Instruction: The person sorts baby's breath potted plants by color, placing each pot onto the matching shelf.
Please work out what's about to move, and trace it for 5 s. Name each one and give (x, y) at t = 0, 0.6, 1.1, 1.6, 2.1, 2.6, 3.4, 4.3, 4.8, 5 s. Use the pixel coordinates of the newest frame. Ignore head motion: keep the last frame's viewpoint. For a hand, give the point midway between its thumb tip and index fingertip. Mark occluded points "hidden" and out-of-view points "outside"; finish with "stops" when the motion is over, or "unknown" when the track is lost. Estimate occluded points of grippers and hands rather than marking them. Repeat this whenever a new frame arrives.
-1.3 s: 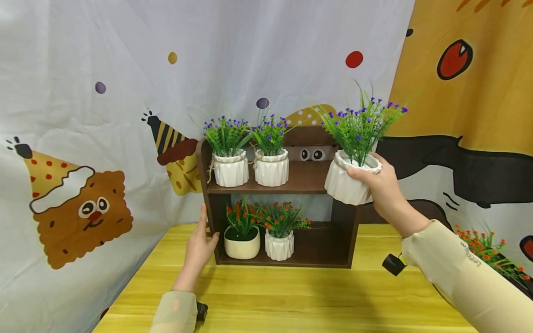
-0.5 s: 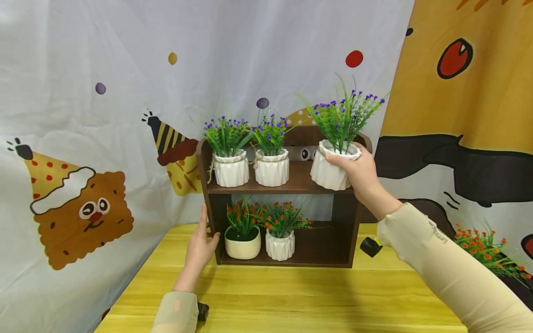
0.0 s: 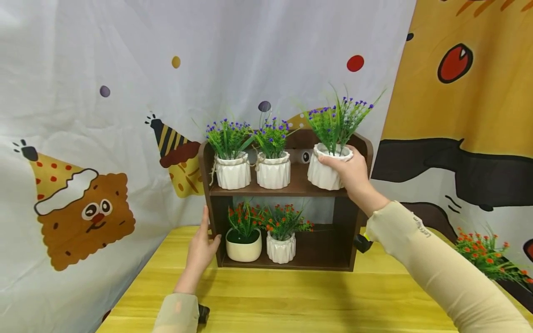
white ribbed pot with purple flowers: (330, 159) (322, 161) (320, 162) stops
right hand: (331, 151) (324, 153) (323, 154) (320, 154) (321, 154) (335, 159) (437, 197) unknown

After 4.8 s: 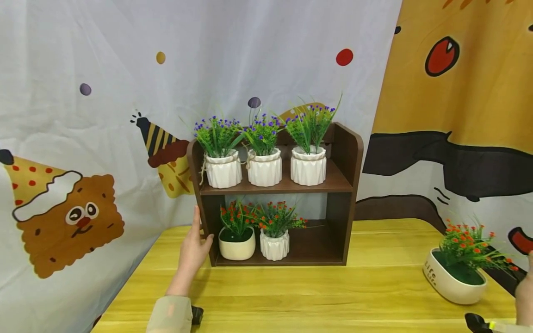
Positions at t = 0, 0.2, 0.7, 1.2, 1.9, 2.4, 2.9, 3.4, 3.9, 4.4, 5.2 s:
cream oval 'Life' pot with orange flowers: (457, 267) (457, 267) (457, 267) (456, 267) (454, 267) (455, 265) (438, 256) (428, 246) (424, 231) (414, 230) (386, 244)
right hand: outside (524, 256) (485, 268) (471, 272) (467, 272) (467, 271) (445, 260) (437, 246) (436, 232) (425, 235) (394, 249)

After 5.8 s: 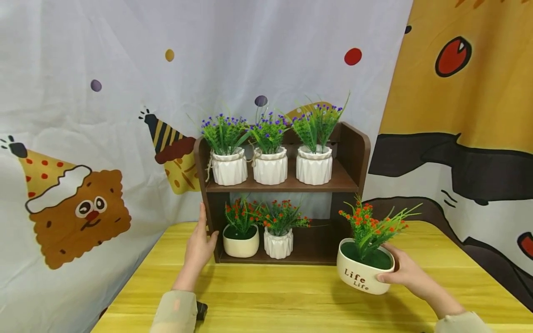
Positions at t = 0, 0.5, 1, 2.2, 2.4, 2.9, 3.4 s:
cream oval 'Life' pot with orange flowers: (366, 255) (350, 258) (337, 255) (319, 244) (319, 243) (318, 240) (317, 237)
right hand: (379, 260) (362, 262) (345, 260) (325, 248) (324, 246) (327, 240) (332, 237)

